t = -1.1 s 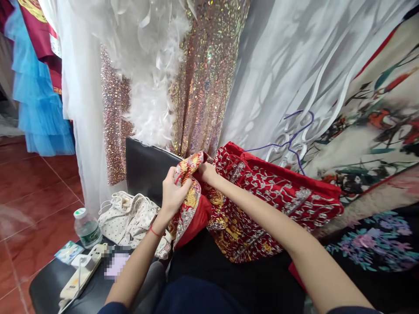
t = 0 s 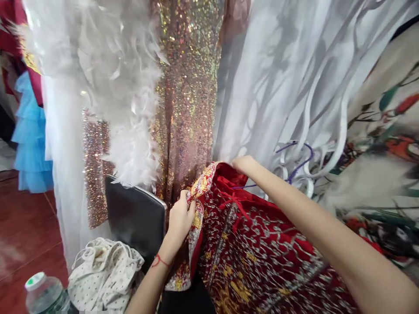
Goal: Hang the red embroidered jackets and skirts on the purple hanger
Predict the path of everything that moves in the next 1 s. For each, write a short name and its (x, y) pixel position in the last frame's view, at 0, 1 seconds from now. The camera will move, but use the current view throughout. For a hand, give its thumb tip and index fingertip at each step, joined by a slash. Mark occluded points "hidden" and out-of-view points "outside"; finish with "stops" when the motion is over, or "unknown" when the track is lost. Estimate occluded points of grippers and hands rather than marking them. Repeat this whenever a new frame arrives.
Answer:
red and gold embroidered jacket: (195, 214) (216, 250)
left hand: (191, 199)/(191, 196) (250, 192)/(248, 190)

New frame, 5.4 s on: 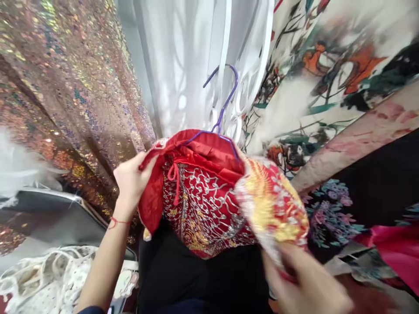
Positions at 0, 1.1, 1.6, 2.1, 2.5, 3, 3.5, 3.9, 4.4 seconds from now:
red and gold embroidered jacket: (265, 201) (221, 175) (220, 185) (212, 181) (212, 185) (208, 194) (208, 188) (207, 176) (207, 177)
left hand: (157, 157)/(151, 167) (189, 175)/(184, 174) (176, 157)/(174, 142) (176, 148)/(172, 141) (183, 161)/(168, 155) (175, 164)/(159, 150) unknown

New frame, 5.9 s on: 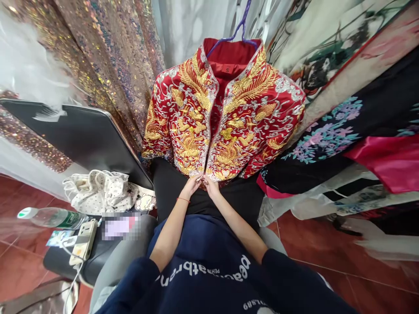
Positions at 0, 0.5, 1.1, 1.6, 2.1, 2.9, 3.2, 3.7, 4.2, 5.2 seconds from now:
left hand: (203, 174)/(201, 174) (200, 175)/(201, 174) (204, 173)/(202, 173) (205, 174)/(204, 174) (205, 174)/(204, 175) (205, 175)/(203, 174) (202, 173)/(200, 175) (206, 175)/(203, 173) (206, 175)/(203, 172) (207, 150)/(206, 151)
right hand: (203, 176)/(207, 174) (204, 176)/(207, 172) (205, 176)/(210, 171) (206, 176)/(212, 170) (206, 175)/(210, 170) (205, 172)/(207, 173) (201, 174)/(201, 179) (202, 173)/(206, 178) (205, 160)/(204, 165) (208, 143)/(207, 150)

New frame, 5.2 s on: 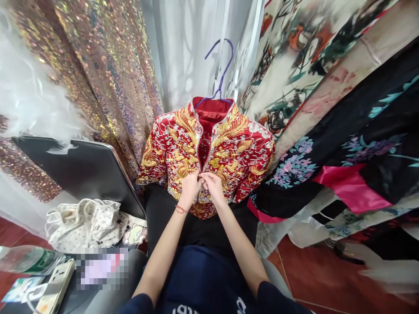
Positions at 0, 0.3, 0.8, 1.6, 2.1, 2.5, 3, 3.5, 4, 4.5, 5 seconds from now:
red and gold embroidered jacket: (206, 153) (206, 154) (205, 156) (206, 158) (207, 156) (209, 159) (207, 161) (207, 161) (208, 161) (207, 157) (207, 156)
left hand: (201, 177)/(201, 177) (204, 177)/(203, 179) (204, 168)/(203, 169) (179, 120)/(172, 118) (179, 112)/(173, 119) (178, 120)/(168, 126) (180, 122)/(170, 128) (180, 122)/(171, 129) (181, 125)/(173, 127) (209, 153)/(198, 163) (203, 168)/(199, 179)
right hand: (201, 172)/(201, 177) (205, 145)/(201, 150) (206, 131)/(202, 140) (245, 121)/(251, 122) (244, 116)/(251, 126) (243, 122)/(250, 133) (235, 131)/(236, 132) (211, 132)/(209, 141) (212, 143)/(210, 150) (208, 159)/(209, 168) (204, 176)/(207, 183)

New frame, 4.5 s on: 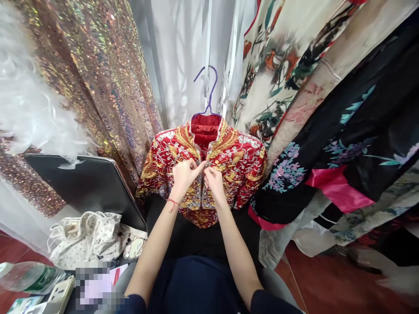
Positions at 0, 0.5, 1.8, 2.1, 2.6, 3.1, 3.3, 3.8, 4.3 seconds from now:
red and gold embroidered jacket: (203, 166) (204, 165) (206, 163) (206, 164) (202, 168) (221, 173) (226, 174) (239, 176) (285, 170)
red embroidered skirt: (201, 218) (201, 218) (201, 218) (201, 218) (201, 218) (201, 218) (201, 218) (192, 183) (195, 175)
left hand: (204, 162)/(195, 172) (201, 177)/(197, 187) (184, 185)/(186, 197) (181, 186)/(179, 197) (185, 166)/(182, 164) (147, 139)/(140, 131) (165, 141)/(152, 124) (201, 156)/(207, 146) (219, 175)/(221, 159)
right hand: (204, 168)/(206, 176) (203, 184)/(205, 191) (195, 203)/(196, 203) (192, 192)/(194, 196) (217, 127)/(221, 129) (220, 129)/(224, 134) (220, 130)/(225, 134) (236, 134)/(240, 138) (326, 119)/(312, 143)

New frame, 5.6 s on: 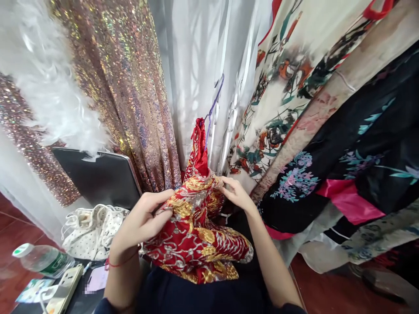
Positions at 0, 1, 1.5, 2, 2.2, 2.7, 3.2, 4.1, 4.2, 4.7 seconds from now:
red and gold embroidered jacket: (196, 231) (198, 224) (204, 204) (150, 149) (100, 161) (106, 171) stops
red embroidered skirt: (198, 153) (198, 153) (198, 153) (198, 153) (198, 153) (198, 153) (211, 183) (216, 171) (215, 169) (214, 167)
left hand: (171, 209)/(174, 215) (199, 151)/(190, 149) (179, 198)/(187, 181) (126, 133)/(125, 134) (79, 144)/(83, 137) (82, 184)/(88, 177) (183, 142)/(187, 134) (197, 139)/(191, 149) stops
right hand: (218, 188)/(214, 184) (204, 178)/(205, 172) (211, 149)/(218, 146) (159, 138)/(160, 116) (120, 159)/(98, 147) (128, 209)/(117, 207) (203, 152)/(208, 139) (207, 159)/(205, 163) (212, 160)/(210, 167) (273, 154)/(271, 169)

